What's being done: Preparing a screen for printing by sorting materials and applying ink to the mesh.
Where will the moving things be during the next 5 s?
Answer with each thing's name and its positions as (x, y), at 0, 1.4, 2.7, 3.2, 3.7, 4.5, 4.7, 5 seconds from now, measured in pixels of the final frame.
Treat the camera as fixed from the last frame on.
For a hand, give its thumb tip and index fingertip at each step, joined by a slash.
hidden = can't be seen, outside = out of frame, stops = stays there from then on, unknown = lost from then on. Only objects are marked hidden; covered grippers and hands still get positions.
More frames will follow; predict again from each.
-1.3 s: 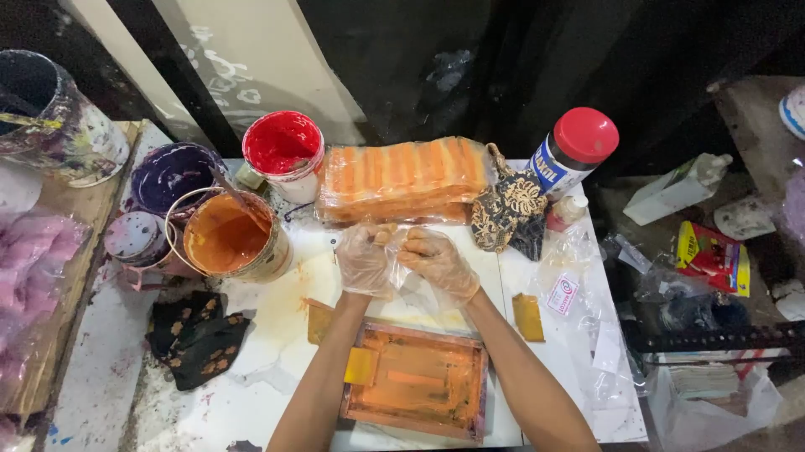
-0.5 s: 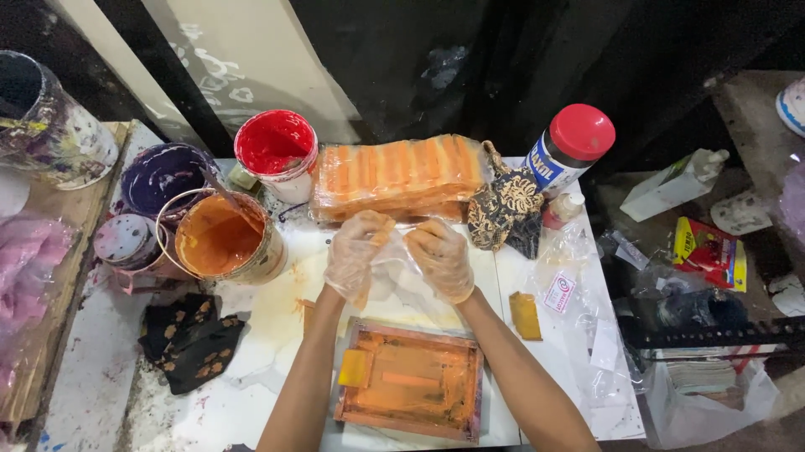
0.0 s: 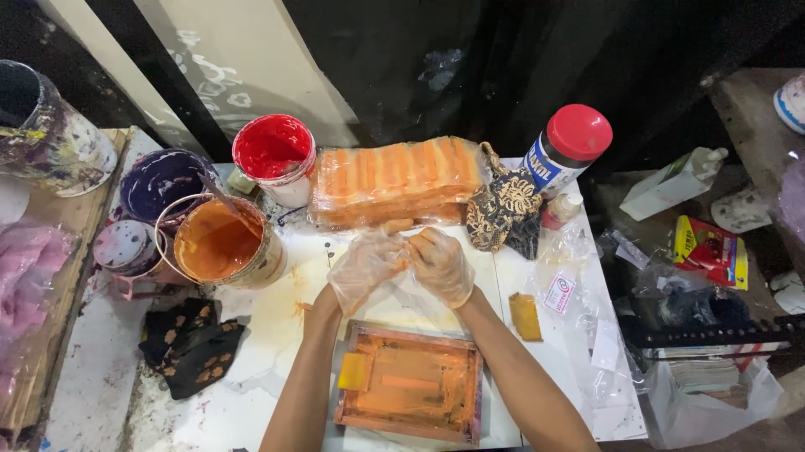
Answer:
clear plastic wrapper with pink label: (402, 266) (395, 247) (392, 260) (387, 262) (396, 234) (383, 232) stops
stack of small clear plastic pouches: hidden (391, 249) (387, 262) (385, 265) (396, 231) (369, 227) stops
left hand: (410, 261)/(405, 257) (383, 230)/(383, 221) (368, 242)/(366, 242) (366, 220)/(365, 207) (390, 247)/(383, 235) (358, 222)/(355, 236) (353, 217)/(354, 221) (354, 221)/(353, 222)
right hand: (412, 241)/(413, 251) (440, 217)/(422, 232) (410, 240)/(397, 243) (399, 251)/(400, 243) (426, 216)/(432, 217) (436, 214)/(438, 217) (428, 234)/(424, 234) (419, 225)/(411, 225)

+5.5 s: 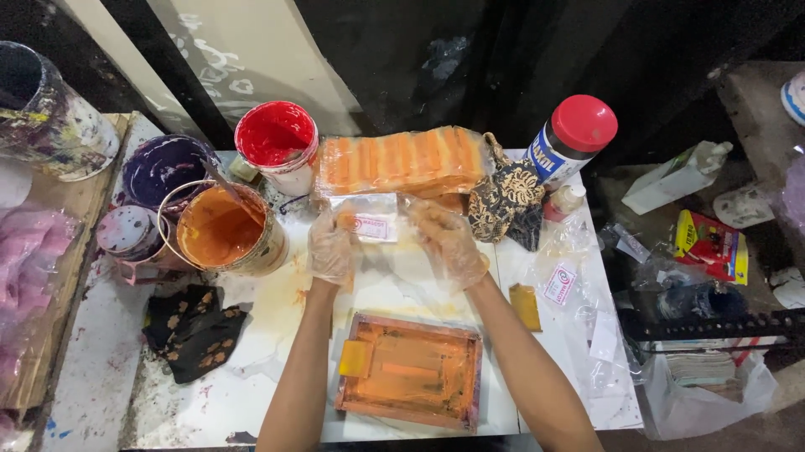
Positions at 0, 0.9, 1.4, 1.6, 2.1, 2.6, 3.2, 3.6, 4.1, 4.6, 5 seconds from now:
clear plastic wrapper with pink label: (380, 222) (390, 219) (387, 247) (387, 254) (382, 249) (386, 253) (389, 259) (385, 255) (385, 260) (389, 264) (375, 253)
stack of small clear plastic pouches: (369, 217) (385, 214) hidden hidden hidden hidden hidden hidden hidden hidden hidden
left hand: (352, 215)/(351, 205) (372, 210)/(332, 180) (389, 233)/(374, 248) (378, 224)/(370, 233) (366, 231)/(358, 233) (363, 224)/(373, 237) (377, 234)/(372, 228) (376, 232)/(371, 229) (375, 231)/(369, 222) (374, 228)/(371, 225) (359, 220)/(359, 233)
right hand: (410, 221)/(413, 220) (422, 217)/(423, 220) (370, 236)/(375, 239) (372, 231)/(380, 237) (378, 222)/(386, 224) (367, 228)/(367, 219) (380, 226)/(385, 225) (370, 229)/(382, 228) (369, 234)/(375, 233) (366, 245)/(377, 250) (371, 240)/(359, 212)

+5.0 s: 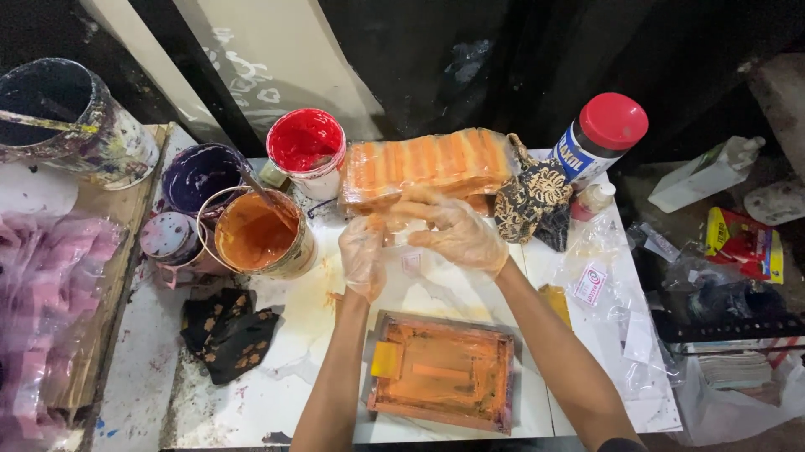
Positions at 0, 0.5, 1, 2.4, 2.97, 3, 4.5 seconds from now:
clear plastic wrapper with pink label: (405, 254) (411, 233) (409, 248) (408, 249) (414, 254) (415, 254) (411, 222)
stack of small clear plastic pouches: hidden (417, 240) hidden (412, 252) hidden hidden (420, 215)
left hand: (386, 222)/(386, 234) (410, 229)/(390, 200) (397, 226)/(395, 227) (400, 234)/(395, 238) (408, 237)/(400, 237) (412, 236)/(402, 235) (375, 214)/(371, 225)
right hand: (404, 240)/(391, 212) (416, 215)/(424, 206) (403, 224)/(402, 229) (408, 234)/(400, 214) (415, 235)/(408, 231) (413, 235)/(407, 232) (453, 213)/(443, 202)

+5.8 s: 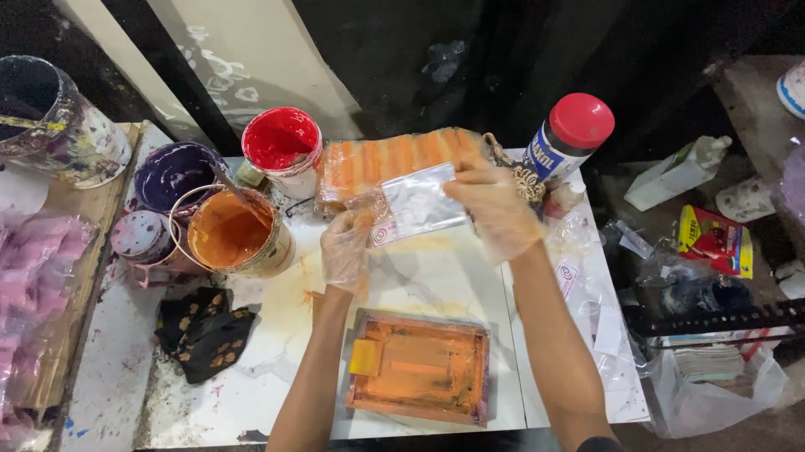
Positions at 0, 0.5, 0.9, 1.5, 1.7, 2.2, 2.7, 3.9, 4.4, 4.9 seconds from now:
stack of small clear plastic pouches: (421, 201) (416, 192) (408, 193) (386, 213) (380, 211) (377, 211) (391, 215) stops
left hand: (373, 215)/(370, 219) (364, 204)/(373, 207) (354, 217)/(365, 223) (364, 208)/(367, 198) (363, 212)/(357, 205) (360, 211)/(349, 206) (391, 237)/(382, 222) (386, 214)/(371, 199) (362, 211)/(371, 205) (406, 240)/(389, 216)
right hand: (442, 190)/(447, 188) (443, 182)/(440, 174) (428, 186)/(439, 151) (400, 204)/(414, 180) (426, 176)/(428, 161) (425, 169)/(413, 177) (403, 197)/(410, 198) (395, 204)/(394, 187) (403, 199)/(403, 185) (395, 202)/(399, 201)

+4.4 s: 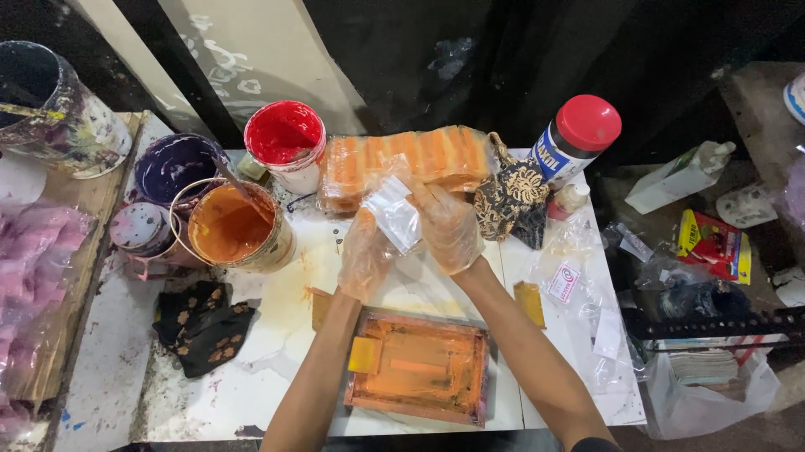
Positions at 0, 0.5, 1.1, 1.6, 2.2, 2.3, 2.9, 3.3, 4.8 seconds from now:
clear plastic wrapper with pink label: (395, 207) (394, 217) (406, 213) (415, 202) (400, 227) (394, 223) (373, 217) (373, 231) (438, 242)
stack of small clear plastic pouches: (395, 213) (394, 219) (419, 233) (425, 237) (421, 245) (423, 244) (423, 239) (415, 234) (561, 235)
left hand: (364, 209)/(374, 203) (408, 240)/(392, 215) (333, 217)/(377, 199) (381, 212)/(358, 211) (389, 232)/(374, 221) (387, 231)/(373, 224) (345, 213)/(346, 214) (352, 212)/(348, 215) (433, 212)/(424, 213)
right hand: (407, 199)/(408, 185) (399, 202)/(403, 201) (424, 182)/(420, 180) (452, 166)/(463, 161) (395, 205)/(393, 197) (406, 201)/(401, 195) (412, 213)/(413, 204) (432, 237)/(433, 226) (563, 247)/(575, 240)

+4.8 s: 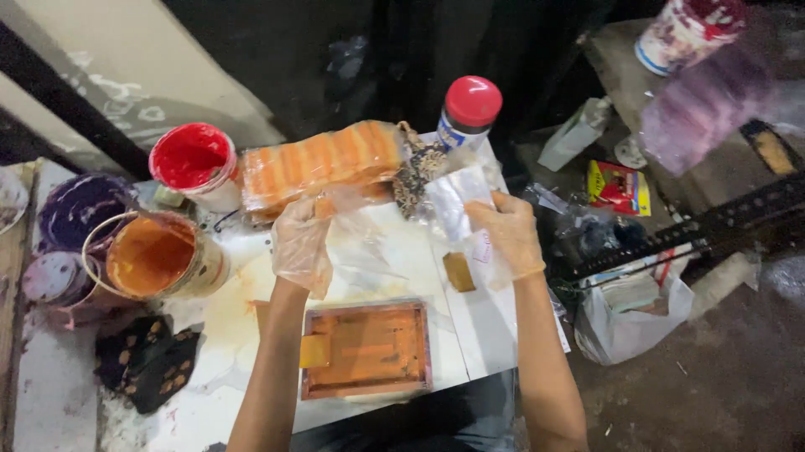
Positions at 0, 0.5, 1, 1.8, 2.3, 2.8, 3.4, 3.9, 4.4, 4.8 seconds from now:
clear plastic wrapper with pink label: (357, 232) (412, 209) (411, 206) (431, 203) (442, 207) (431, 208) (455, 188) (473, 204) (435, 178) (391, 121)
stack of small clear plastic pouches: (460, 201) (504, 231) (504, 212) (485, 235) stops
clear plastic wrapper with pink label: (483, 251) (483, 251) (483, 251) hidden hidden hidden (519, 294) stops
left hand: (345, 206)/(338, 208) (392, 188)/(389, 196) (390, 193)/(382, 194) (421, 189)/(414, 192) (428, 194)/(419, 193) (420, 197)/(413, 197) (433, 184)/(428, 185) (456, 198)/(444, 193) (390, 186)/(401, 184) (345, 113)/(359, 138)
right hand: (467, 211)/(478, 202) (508, 231)/(528, 219) (503, 205)/(512, 203) (493, 232)/(496, 230) (488, 215)/(499, 222) (526, 213)/(522, 209) (486, 286)/(487, 288) (467, 240)/(477, 229) (506, 239)/(506, 249) (525, 247)/(527, 249)

